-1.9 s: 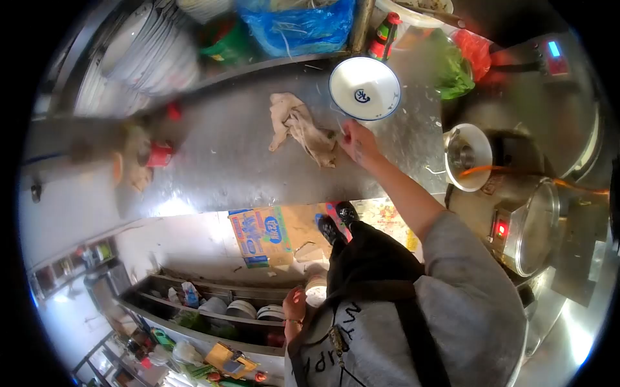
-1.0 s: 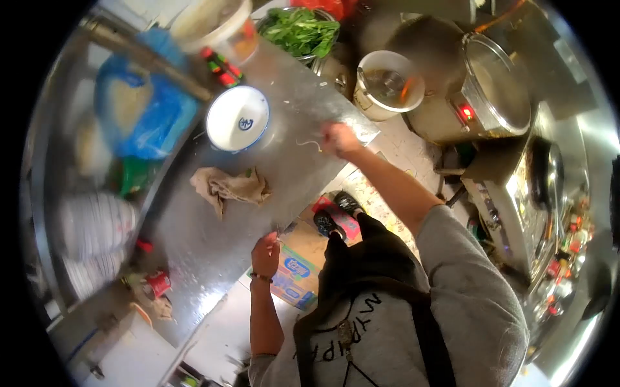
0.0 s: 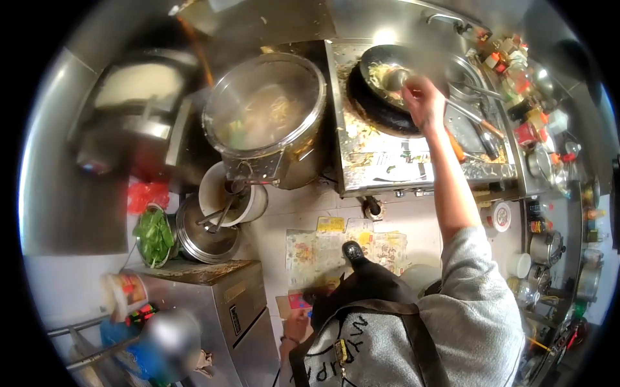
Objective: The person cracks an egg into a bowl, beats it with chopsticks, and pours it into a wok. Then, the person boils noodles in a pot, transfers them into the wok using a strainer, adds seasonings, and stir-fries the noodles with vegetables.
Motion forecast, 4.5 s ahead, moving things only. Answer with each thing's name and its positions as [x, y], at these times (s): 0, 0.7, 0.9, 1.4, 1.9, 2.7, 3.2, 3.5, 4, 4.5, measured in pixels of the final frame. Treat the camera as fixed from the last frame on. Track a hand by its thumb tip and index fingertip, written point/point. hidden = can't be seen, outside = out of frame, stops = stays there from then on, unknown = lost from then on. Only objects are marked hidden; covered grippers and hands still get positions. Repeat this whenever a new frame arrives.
long wok ladle with wooden grip: [448, 101] [448, 101] [448, 101] [446, 92] [472, 115] [455, 95] [441, 111] [444, 107] [423, 92] hidden
left hand: [303, 314]/[300, 310] [334, 245]/[331, 244] [364, 241]/[359, 238] [454, 142]/[455, 142] [447, 140]/[446, 144] [434, 167]/[432, 168] [433, 163]/[430, 164] [392, 254]/[389, 253] [384, 315]/[383, 316] outside
right hand: [408, 90]/[411, 86] [502, 189]/[504, 181] [502, 143]/[504, 130] [484, 131]/[483, 126] [511, 144]/[508, 138] [503, 132]/[502, 132] [479, 149]/[477, 147] [484, 147]/[483, 141] [438, 113]/[435, 100] [313, 334]/[309, 332]

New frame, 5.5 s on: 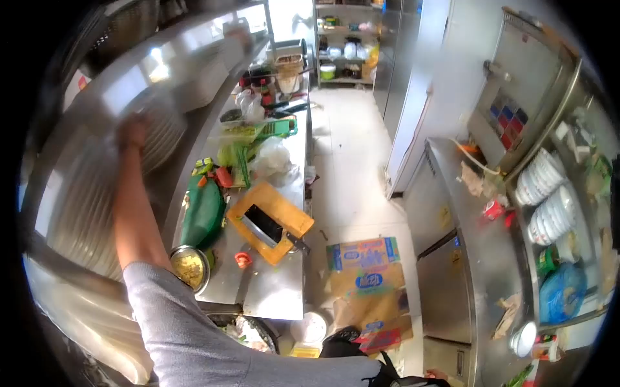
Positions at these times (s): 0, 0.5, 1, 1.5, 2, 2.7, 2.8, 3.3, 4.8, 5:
white plate with blue rim: hidden hidden [471, 218] [495, 271] stops
left hand: [151, 115]/[137, 116] [179, 82]/[170, 82] [479, 215]/[471, 208] [482, 289]/[484, 281] [399, 368]/[401, 367] outside outside unknown
right hand: [427, 366]/[428, 362] [418, 368]/[419, 365] outside outside outside unknown

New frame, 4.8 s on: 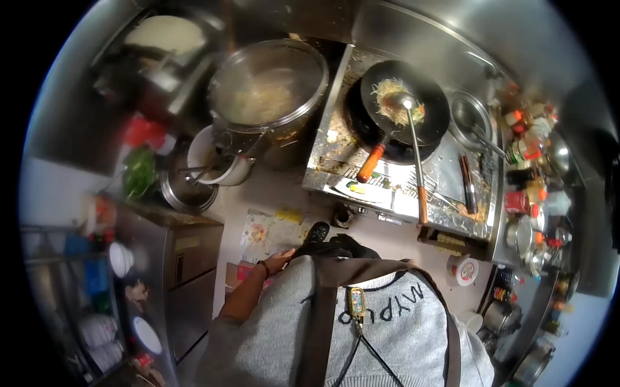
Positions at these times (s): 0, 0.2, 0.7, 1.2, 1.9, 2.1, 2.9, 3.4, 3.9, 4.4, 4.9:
left hand: [292, 249]/[296, 251] [272, 254]/[273, 256] [270, 327]/[271, 330] [283, 307]/[281, 304] [275, 306]/[272, 304] [267, 299]/[266, 298] [204, 248]/[206, 248] [187, 275]/[189, 274] [189, 222]/[191, 222] [193, 236]/[196, 237] [169, 209]/[169, 207]
right hand: [396, 260]/[396, 260] [373, 248]/[375, 245] [362, 208]/[364, 207] [362, 209]/[362, 208] [365, 212]/[361, 211] [365, 214]/[364, 215] [260, 180]/[265, 171] [197, 17]/[201, 9] [234, 5]/[236, 0] [244, 7]/[246, 3] [252, 7]/[254, 3]

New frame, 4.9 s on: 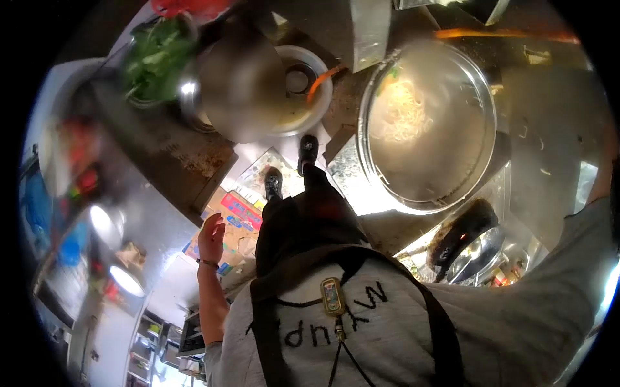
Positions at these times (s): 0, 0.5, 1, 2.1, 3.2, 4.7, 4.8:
long-handled mesh strainer: hidden hidden [235, 95] [256, 92] [276, 94] [291, 92] [288, 88]
steel cup-shaped dipper: [297, 80] [297, 80] [297, 80] [265, 109] [215, 105] [211, 98] [209, 96]
left hand: [221, 226]/[218, 216] [193, 241]/[170, 220] [235, 150]/[222, 136] [251, 179]/[246, 180] [220, 199]/[216, 200] [214, 191]/[211, 192] [215, 188]/[211, 190]
right hand: [545, 96]/[550, 91] [288, 165]/[287, 151] [231, 88]/[229, 92] [286, 248]/[291, 235] [263, 127]/[265, 126] [280, 146]/[282, 146] [267, 137]/[267, 138]

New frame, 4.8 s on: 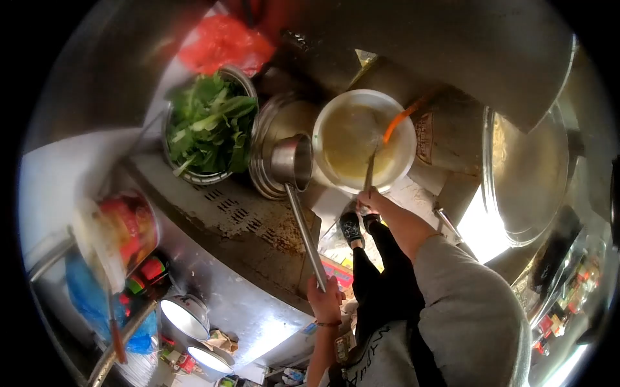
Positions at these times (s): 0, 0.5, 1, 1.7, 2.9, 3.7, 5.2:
long-handled mesh strainer: [366, 137] [371, 137] [379, 140] [376, 178] outside outside [554, 228]
steel cup-shaped dipper: [292, 164] [298, 166] [306, 175] [323, 236] [363, 309] [373, 289] [435, 232]
left hand: [334, 275]/[329, 278] [334, 277]/[329, 277] [336, 280]/[332, 283] [316, 303]/[312, 304] [351, 323]/[345, 322] [341, 308]/[332, 311] [369, 289]/[363, 294]
right hand: [361, 198]/[362, 199] [372, 201]/[373, 202] [389, 213]/[391, 209] [398, 256]/[401, 257] outside outside [531, 268]/[530, 269]

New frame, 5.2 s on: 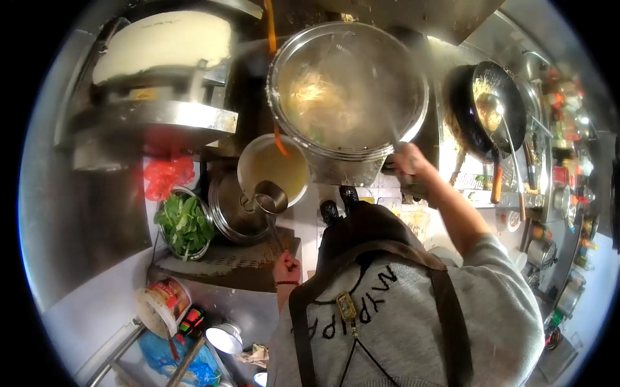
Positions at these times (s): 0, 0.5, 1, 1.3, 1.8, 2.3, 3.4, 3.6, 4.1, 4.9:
long-handled mesh strainer: [383, 111] [371, 115] [381, 108] [359, 124] [362, 116] [383, 92] [362, 101] [337, 97] [354, 116] [326, 98]
steel cup-shaped dipper: [269, 199] [266, 205] [272, 200] [271, 203] [272, 200] [273, 194] [265, 197] [266, 201] [276, 197] [267, 179]
left hand: [286, 252]/[284, 257] [283, 254]/[280, 259] [282, 251]/[279, 257] [288, 255]/[285, 261] [285, 249]/[281, 255] [282, 241]/[279, 249] [281, 247]/[278, 252] [281, 254]/[279, 258] [279, 246]/[282, 251] [280, 227]/[283, 228]
right hand: [394, 156]/[397, 157] [396, 163]/[397, 165] [421, 154]/[424, 156] [390, 157]/[394, 160] [398, 179]/[400, 183] [400, 176]/[402, 173] [360, 158]/[362, 160] [325, 136]/[325, 140] [380, 146]/[384, 151] [359, 130]/[364, 137]

